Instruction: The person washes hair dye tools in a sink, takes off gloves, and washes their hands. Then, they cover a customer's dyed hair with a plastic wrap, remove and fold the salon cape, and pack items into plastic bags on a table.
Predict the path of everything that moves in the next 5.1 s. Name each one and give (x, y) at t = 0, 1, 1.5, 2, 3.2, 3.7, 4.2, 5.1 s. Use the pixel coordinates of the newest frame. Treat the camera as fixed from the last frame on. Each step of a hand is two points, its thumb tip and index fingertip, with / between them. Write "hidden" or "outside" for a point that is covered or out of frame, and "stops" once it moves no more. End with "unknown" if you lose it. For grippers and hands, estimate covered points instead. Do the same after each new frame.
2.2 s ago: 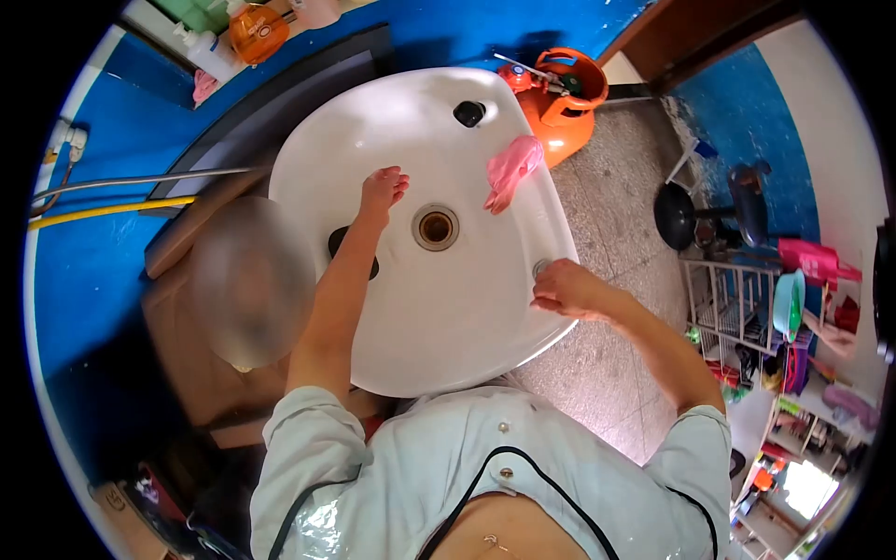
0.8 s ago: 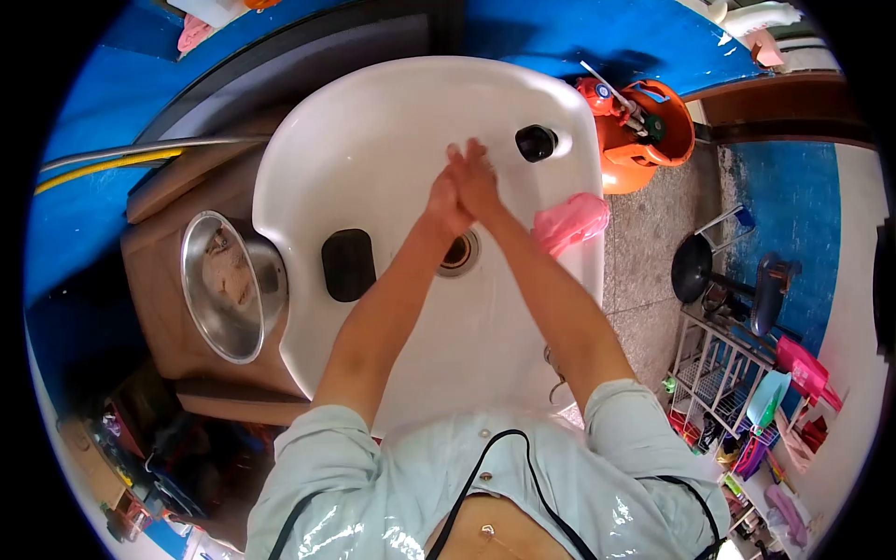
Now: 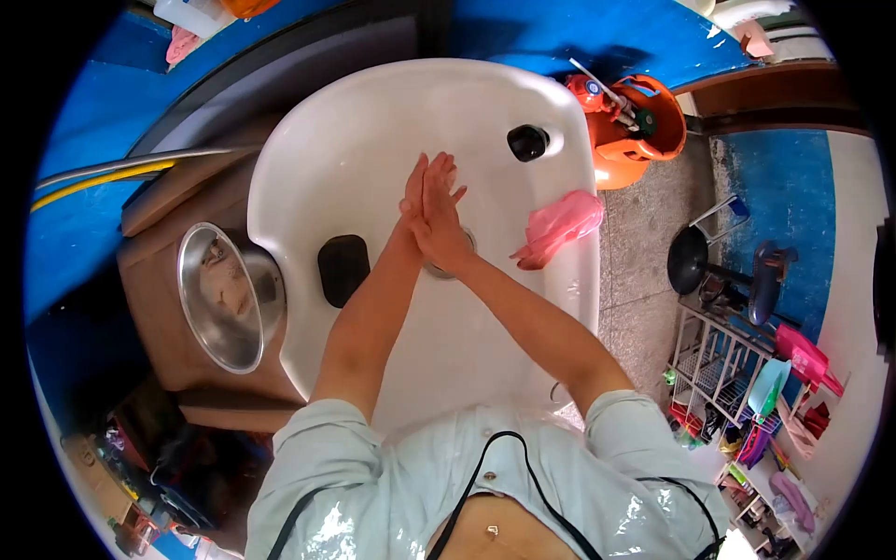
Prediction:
left hand: (427, 159)/(448, 153) (460, 152)/(473, 151) (473, 218)/(467, 223) (457, 149)/(466, 148) (483, 161)/(473, 170) (470, 275)/(481, 264) (416, 350)/(422, 318) (666, 369)/(689, 346)
right hand: (444, 164)/(462, 147) (465, 150)/(470, 147) (446, 187)/(431, 181) (462, 153)/(447, 157) (522, 355)/(529, 316) (502, 408)/(509, 356) (569, 428)/(578, 399) (592, 510)/(588, 513)

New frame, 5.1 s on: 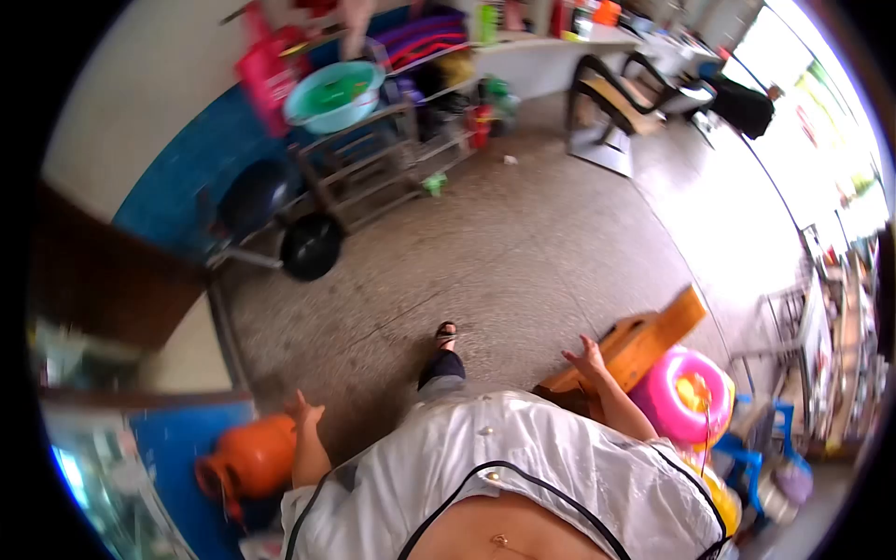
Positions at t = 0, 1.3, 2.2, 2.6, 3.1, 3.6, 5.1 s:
left hand: (323, 410)/(295, 390) (592, 164)/(589, 164) (744, 220)/(740, 217) (747, 234)/(743, 231) (778, 262)/(775, 260) (775, 284)/(771, 282) (784, 387)/(781, 385)
right hand: (564, 355)/(581, 338) (722, 280)/(720, 283) (748, 357)/(747, 358) (744, 369)/(743, 368) (759, 379)/(759, 378) (764, 397)/(761, 399) (739, 477)/(738, 476)

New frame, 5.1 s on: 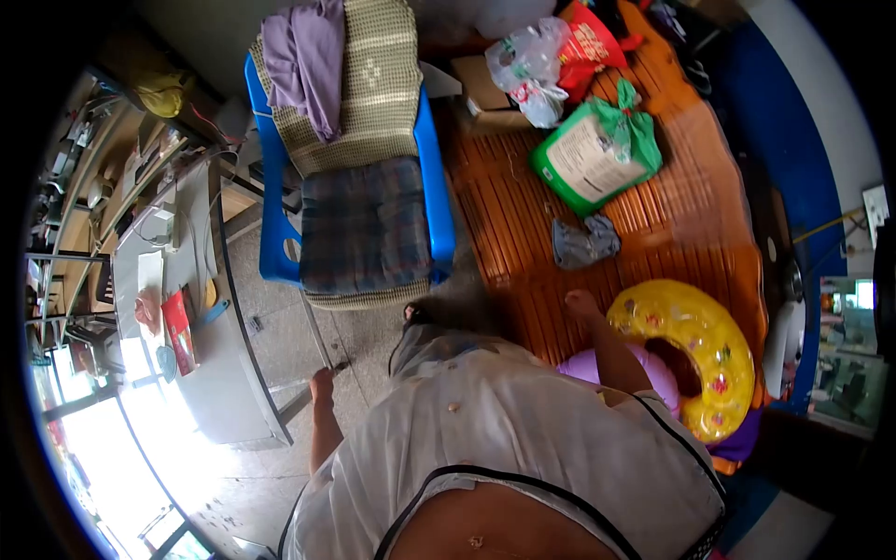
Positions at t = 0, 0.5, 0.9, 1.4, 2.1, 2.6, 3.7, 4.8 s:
large clear plastic bag of bags: hidden hidden hidden (367, 7) (345, 24) outside outside (249, 289)
left hand: (331, 369)/(330, 369) (326, 356)/(325, 356) (341, 366)/(336, 369) (305, 261)/(300, 271) (314, 229)/(308, 240) (332, 234)/(325, 243) (406, 318)/(403, 326) (452, 466)/(450, 462)
right hand: (565, 300)/(565, 303) (480, 119)/(478, 119) (425, 19)/(420, 21) (402, 13)/(397, 14) (344, 21)/(349, 12) outside unknown

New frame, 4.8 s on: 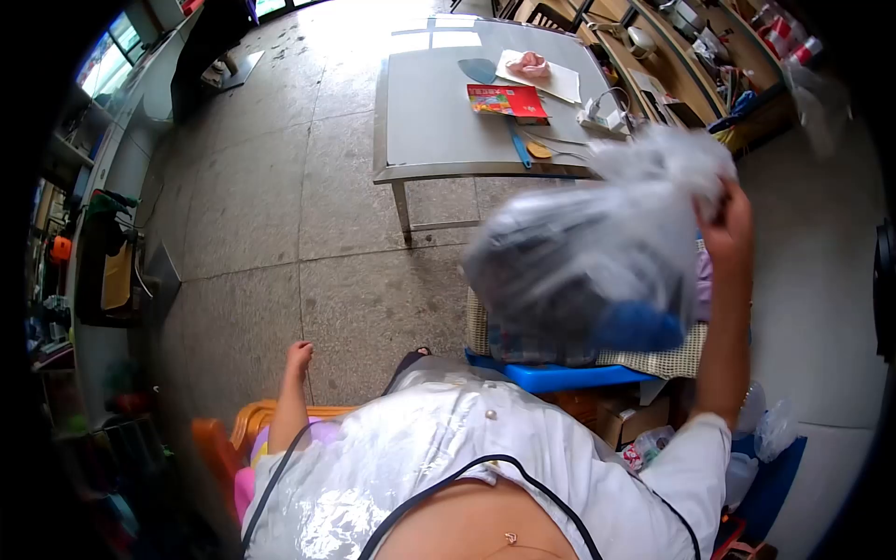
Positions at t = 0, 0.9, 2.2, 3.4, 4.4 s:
large clear plastic bag of bags: (595, 252) (424, 85) (456, 20) (449, 36) (451, 66)
left hand: (311, 347)/(313, 344) (280, 215)/(282, 211) outside outside (422, 92)/(436, 89)
right hand: (720, 176)/(713, 169) (473, 37)/(478, 36) (467, 18)/(470, 11) (472, 102)/(467, 103) (459, 93)/(450, 92)

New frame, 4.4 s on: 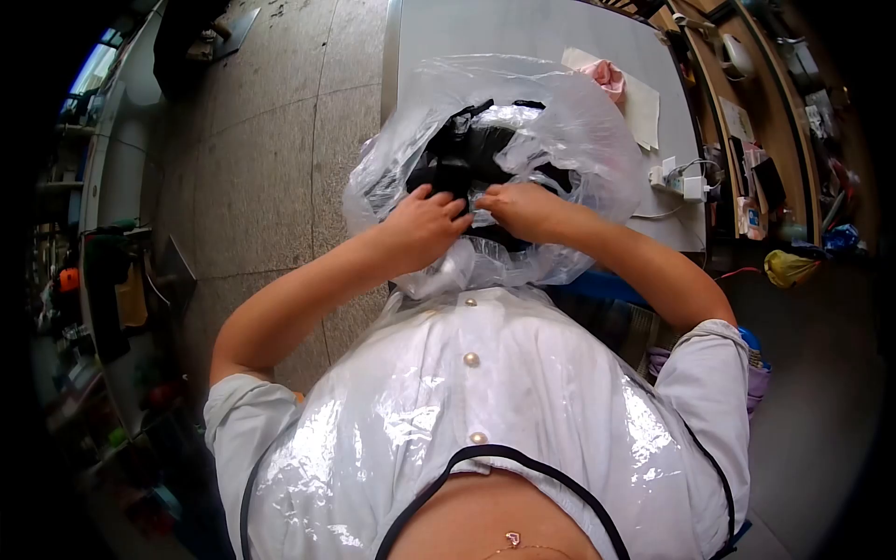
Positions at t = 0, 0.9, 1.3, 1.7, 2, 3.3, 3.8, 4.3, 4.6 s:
large clear plastic bag of bags: (490, 175) (481, 186) (480, 174) (482, 178) (487, 175) (498, 180) (505, 159) (504, 160) (498, 165)
black plastic bag: (462, 165) (461, 198) (451, 176) (471, 184) (472, 168) (483, 134) (504, 155) (497, 160) (482, 158)
left hand: (440, 233)/(464, 221) (410, 193)/(409, 176) (404, 199)/(396, 189) (430, 220)/(435, 189) (431, 179)/(428, 171) (438, 96)/(398, 55) (449, 149)/(447, 135) (434, 176)/(434, 173) (405, 174)/(410, 176)
right hand: (499, 219)/(485, 212) (501, 193)/(511, 187) (465, 168)/(468, 158) (547, 114)/(532, 126) (479, 233)/(470, 221) (552, 101)/(547, 110) (566, 107)/(575, 101) (544, 123)/(538, 125) (505, 143)/(505, 133)

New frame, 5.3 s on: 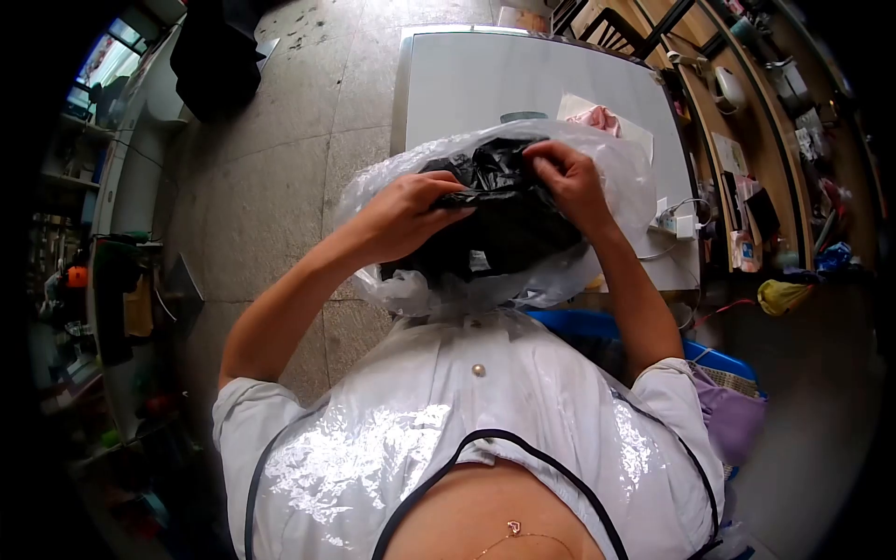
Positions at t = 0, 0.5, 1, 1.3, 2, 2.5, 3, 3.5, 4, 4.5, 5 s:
large clear plastic bag of bags: (497, 224) (526, 224) (482, 218) (491, 209) (491, 209) (491, 209) (491, 209) hidden hidden hidden hidden
black plastic bag: (493, 213) (467, 179) (232, 61) (223, 129) (175, 236) (171, 211) (193, 102) (209, 41) (223, 8) outside outside
left hand: (463, 213)/(466, 204) (399, 94)/(436, 99) (163, 118)/(175, 96) (154, 156)/(169, 117) (156, 262)/(165, 240) (163, 209)/(168, 202) (196, 77)/(200, 78) (206, 32)/(207, 32) (191, 26)/(196, 21) outside outside
right hand: (537, 161)/(529, 156) (468, 193)/(455, 175) (522, 196)/(544, 177) (544, 223)/(513, 230) (177, 178)/(177, 181) (162, 197)/(169, 196) (209, 62)/(210, 67) (209, 24)/(212, 26) outside outside outside

